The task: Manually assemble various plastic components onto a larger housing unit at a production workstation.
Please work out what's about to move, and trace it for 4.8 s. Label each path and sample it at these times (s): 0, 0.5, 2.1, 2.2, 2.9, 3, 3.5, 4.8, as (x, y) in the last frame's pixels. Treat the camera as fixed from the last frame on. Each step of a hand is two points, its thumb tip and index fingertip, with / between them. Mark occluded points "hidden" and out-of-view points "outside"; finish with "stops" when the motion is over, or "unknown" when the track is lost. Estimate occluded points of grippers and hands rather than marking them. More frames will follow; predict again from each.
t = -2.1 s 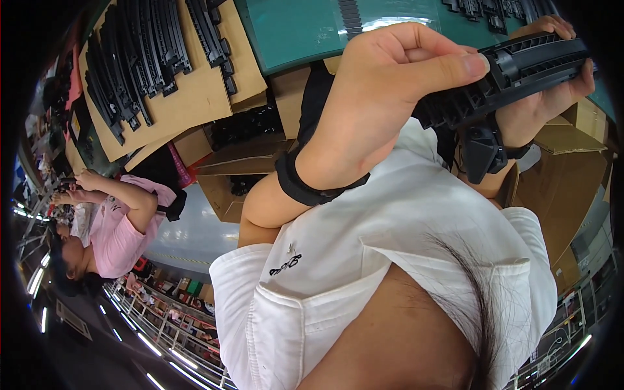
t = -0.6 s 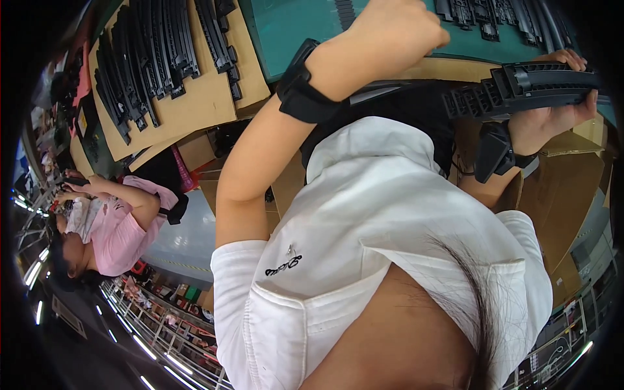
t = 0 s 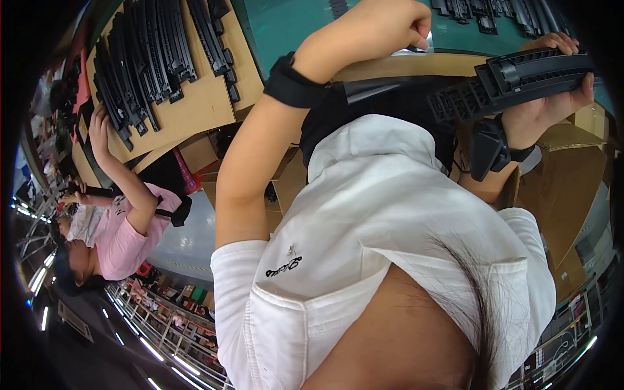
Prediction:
bundle of curved black plastic strips: (519, 79) (513, 74) (533, 87) (530, 85) (508, 75) (506, 76) (507, 75) (512, 79)
left hand: (418, 42)/(413, 35) (473, 75)/(470, 71) (498, 107)/(460, 54) (499, 108)/(460, 52) (350, 41)/(353, 34) (349, 42)/(353, 36) (355, 42)/(356, 35) (456, 92)/(455, 82)

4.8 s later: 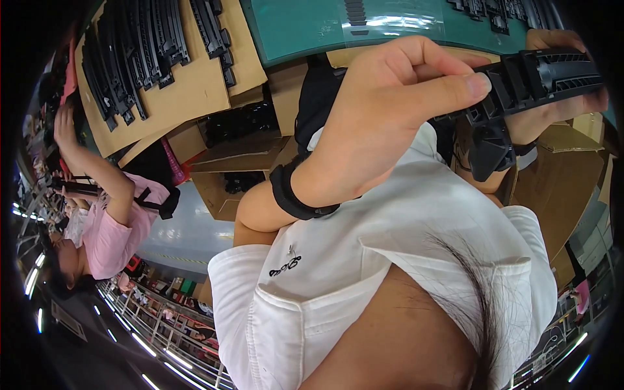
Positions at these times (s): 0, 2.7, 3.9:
left hand: (476, 87)/(473, 76) (467, 78)/(466, 70) (448, 46)/(451, 43)

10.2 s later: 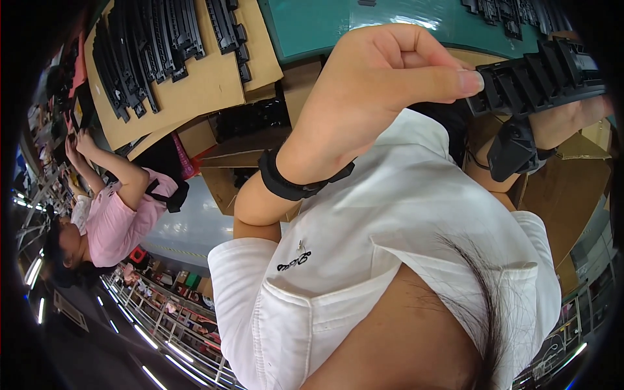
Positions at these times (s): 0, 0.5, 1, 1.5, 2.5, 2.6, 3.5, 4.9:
bundle of curved black plastic strips: (546, 78) (542, 79) (545, 72) (540, 52) outside outside (157, 11) (152, 32)
left hand: (467, 86)/(460, 80) (469, 91)/(459, 83) (477, 102)/(447, 36) (447, 60)/(436, 23) (408, 39)/(415, 23) (337, 17)/(338, 1) (156, 46)/(128, 52) outside

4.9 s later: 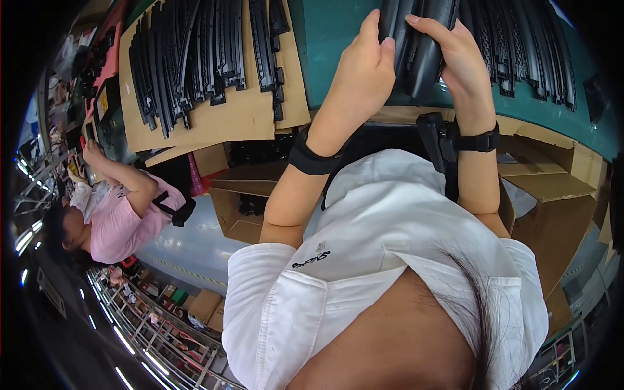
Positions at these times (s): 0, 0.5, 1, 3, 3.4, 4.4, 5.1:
bundle of curved black plastic strips: (419, 29) (412, 36) (405, 32) (391, 45) (397, 49) (379, 86) (377, 83)
left hand: (407, 47)/(381, 20) (396, 42)/(399, 37) (387, 44)/(391, 36) (353, 105)/(373, 87) (389, 76)/(385, 69) (345, 90)/(364, 92) (357, 94)/(395, 105)
right hand: (419, 18)/(414, 12) (421, 31)/(418, 27) (414, 40)/(410, 29) (439, 28)/(425, 21) (426, 33)/(413, 29) (430, 47)/(410, 34) (427, 62)/(405, 50)

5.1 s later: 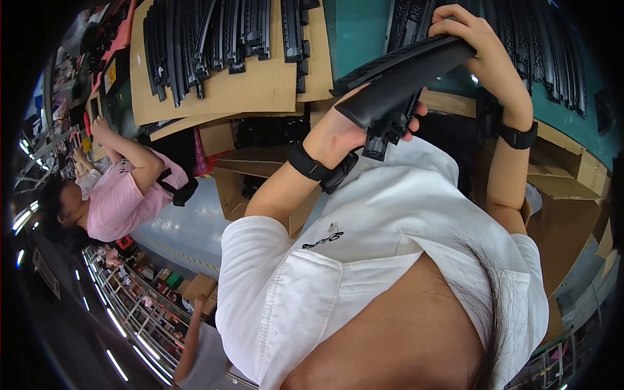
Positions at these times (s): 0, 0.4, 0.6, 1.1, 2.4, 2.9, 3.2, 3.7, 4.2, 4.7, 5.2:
bundle of curved black plastic strips: (409, 63) (416, 63) (418, 57) (409, 41) (422, 47) (406, 50) (403, 49) (400, 67) (399, 70) (401, 72) (412, 62)
left hand: (385, 74)/(420, 90) (382, 78)/(418, 91) (387, 86)/(420, 93) (385, 81)/(412, 90) (412, 82)/(390, 61) (393, 72)/(401, 68) (389, 68)/(407, 71) (353, 78)/(385, 77) (378, 113)/(393, 91) (390, 111)/(406, 97) (397, 101)/(417, 103)
right hand: (455, 52)/(436, 37) (480, 46)/(460, 28) (476, 42)/(469, 18) (459, 99)/(458, 64) (427, 40)/(429, 11) (433, 38)/(419, 17) (417, 36)/(420, 13) (457, 46)/(433, 27) (439, 42)/(400, 32) (431, 46)/(395, 27) (471, 19)/(476, 27)

